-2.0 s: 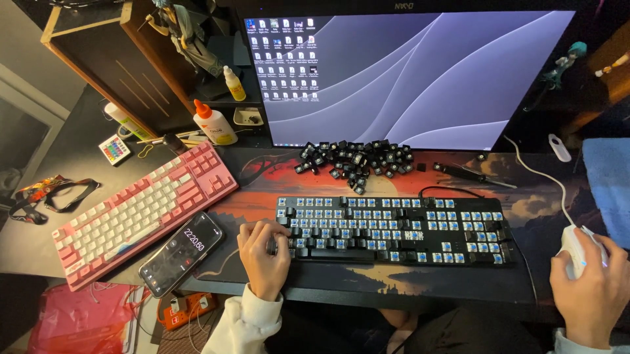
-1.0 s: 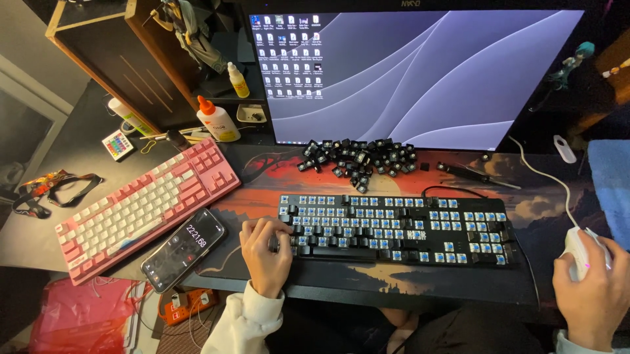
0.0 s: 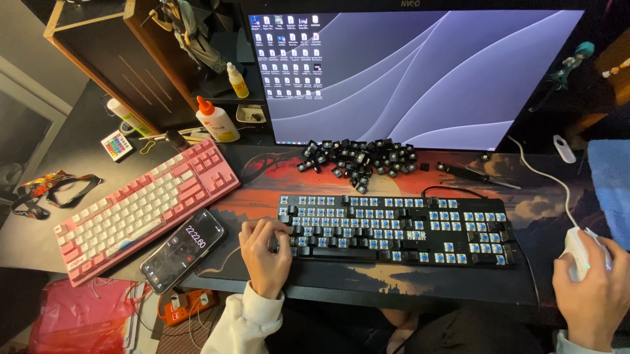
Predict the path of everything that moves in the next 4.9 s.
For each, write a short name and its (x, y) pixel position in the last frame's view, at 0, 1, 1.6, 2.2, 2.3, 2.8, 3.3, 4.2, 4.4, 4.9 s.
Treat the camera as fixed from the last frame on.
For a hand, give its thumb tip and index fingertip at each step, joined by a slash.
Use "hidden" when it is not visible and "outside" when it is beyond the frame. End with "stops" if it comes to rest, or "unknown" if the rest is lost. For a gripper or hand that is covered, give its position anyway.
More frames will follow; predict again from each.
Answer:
white wired mouse: (581, 253) (581, 252) (568, 252) (561, 254) (561, 253) (561, 250) (577, 252) stops
right hand: (574, 256)/(581, 234) (574, 256)/(581, 234) (563, 259)/(565, 234) (560, 263)/(556, 238) (560, 264)/(555, 238) (554, 259)/(554, 234) (571, 256)/(578, 234) stops

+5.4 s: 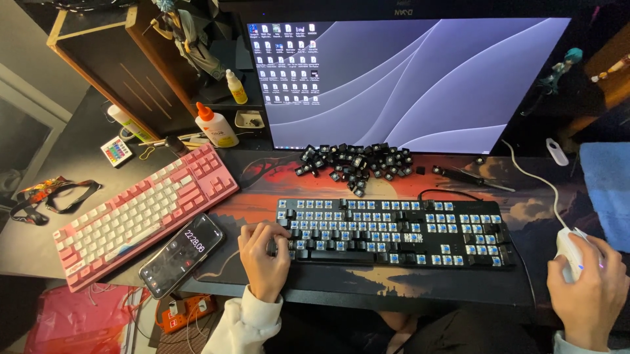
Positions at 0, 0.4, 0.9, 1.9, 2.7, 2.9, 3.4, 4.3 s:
white wired mouse: (572, 253) (574, 254) (576, 254) (566, 252) (558, 252) (557, 251) (556, 252) (569, 253)
right hand: (567, 260)/(571, 236) (568, 257)/(574, 236) (572, 258)/(577, 237) (562, 259)/(566, 236) (553, 259)/(554, 236) (553, 259)/(551, 236) (553, 261)/(552, 238) (562, 260)/(582, 232)

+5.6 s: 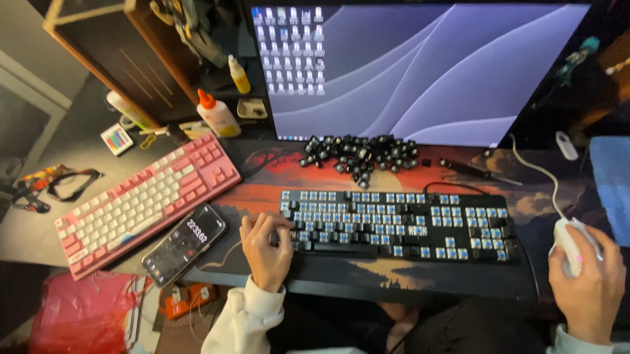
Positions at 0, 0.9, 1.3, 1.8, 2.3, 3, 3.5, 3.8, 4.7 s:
white wired mouse: (571, 244) (555, 235) stops
small black keycap: hidden hidden hidden (363, 182) (371, 209) stops
left hand: (279, 226)/(290, 232) (270, 229)/(280, 222) (269, 227)/(279, 228) (273, 226)/(283, 233) (277, 226)/(285, 232) stops
right hand: (563, 249)/(569, 227) (362, 164)/(362, 158) (361, 162)/(361, 158) (367, 185)/(373, 180) (373, 213)/(376, 200) (392, 213)/(381, 208) (361, 171)/(368, 169) (355, 167)/(362, 160) (396, 200)/(377, 172)

